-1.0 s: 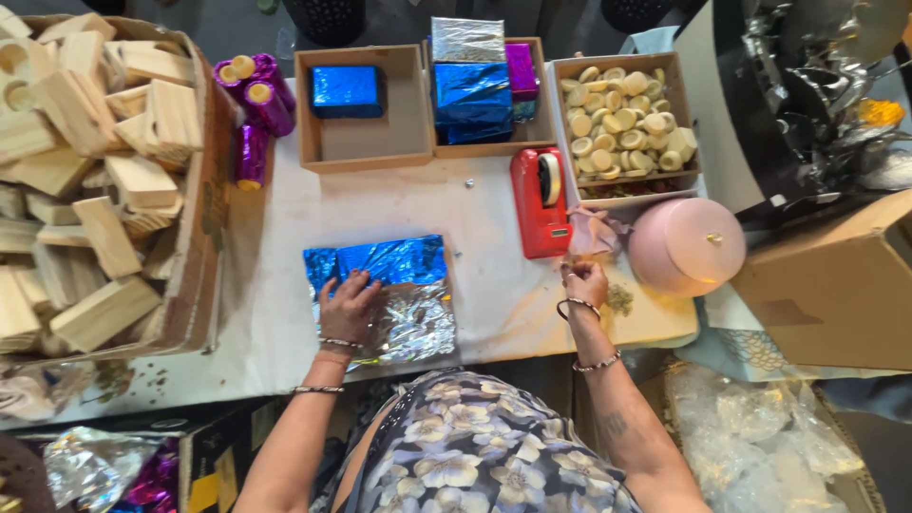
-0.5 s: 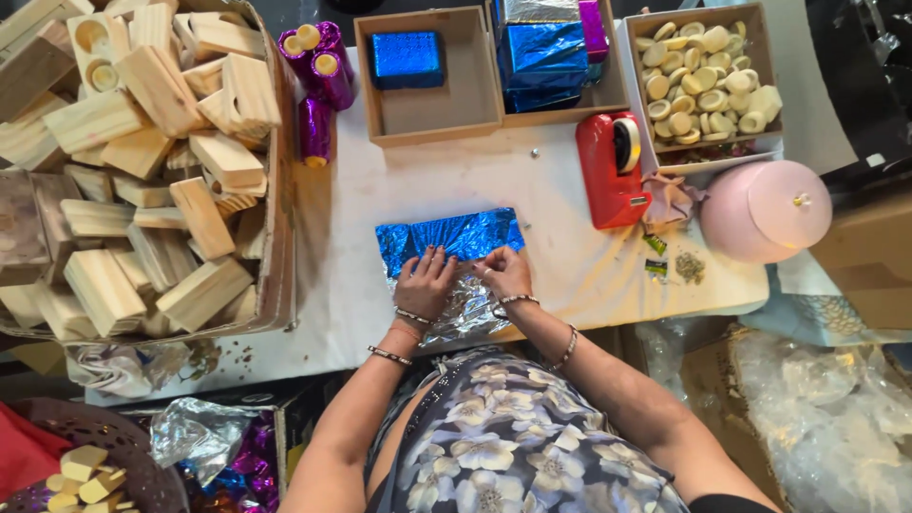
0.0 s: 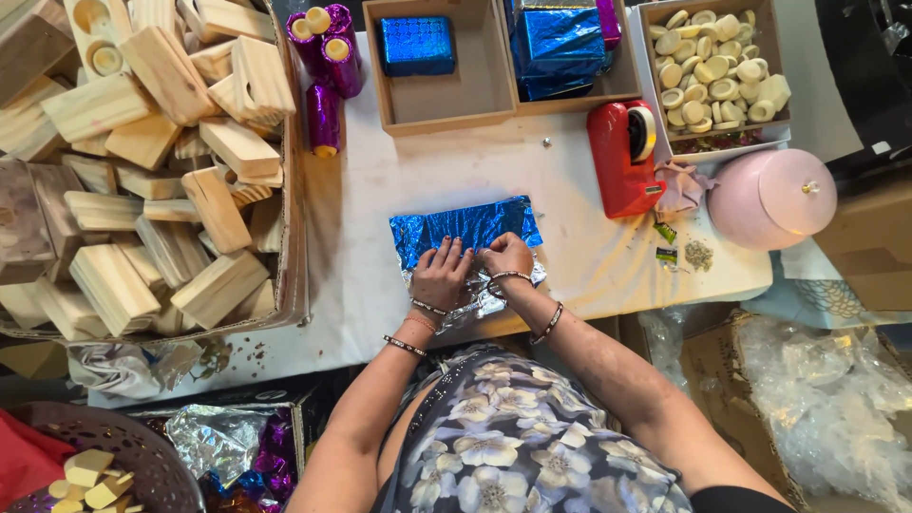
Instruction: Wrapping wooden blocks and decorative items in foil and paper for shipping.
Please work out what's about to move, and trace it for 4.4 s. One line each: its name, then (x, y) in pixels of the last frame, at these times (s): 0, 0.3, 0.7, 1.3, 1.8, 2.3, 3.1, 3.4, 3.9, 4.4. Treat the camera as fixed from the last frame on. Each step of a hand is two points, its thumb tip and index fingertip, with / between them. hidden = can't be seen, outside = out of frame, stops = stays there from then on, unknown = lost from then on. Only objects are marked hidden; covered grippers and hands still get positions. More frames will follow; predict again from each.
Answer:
blue and silver foil sheet: (469, 259) (467, 259) (467, 258) (470, 261) (468, 261) (468, 263) (470, 262) (468, 265) (469, 261) (465, 241)
left hand: (464, 268)/(469, 247) (463, 268)/(468, 247) (468, 276)/(469, 246) (461, 265)/(469, 249) (460, 267)/(467, 248) (460, 269)/(468, 249) (465, 334)/(462, 304) (439, 347)/(445, 327) (437, 344)/(437, 306) (425, 287)/(423, 279)
right hand: (480, 249)/(493, 250) (480, 249)/(494, 249) (481, 250)/(495, 247) (499, 266)/(511, 266) (486, 256)/(479, 249) (496, 262)/(489, 246) (535, 292)/(518, 276) (538, 313)/(517, 295) (534, 302)/(530, 296) (536, 251)/(538, 245)

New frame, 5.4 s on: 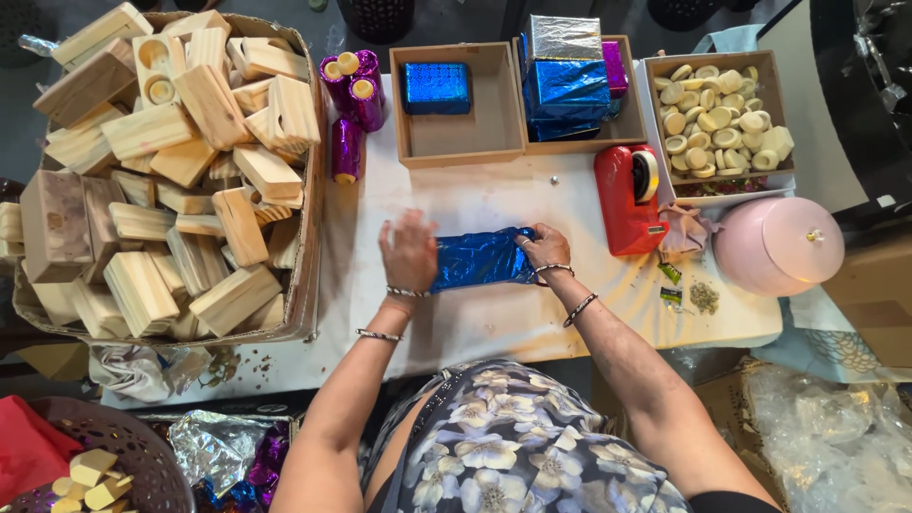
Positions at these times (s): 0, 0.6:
left hand: (430, 238)/(432, 224) (465, 277)/(458, 239)

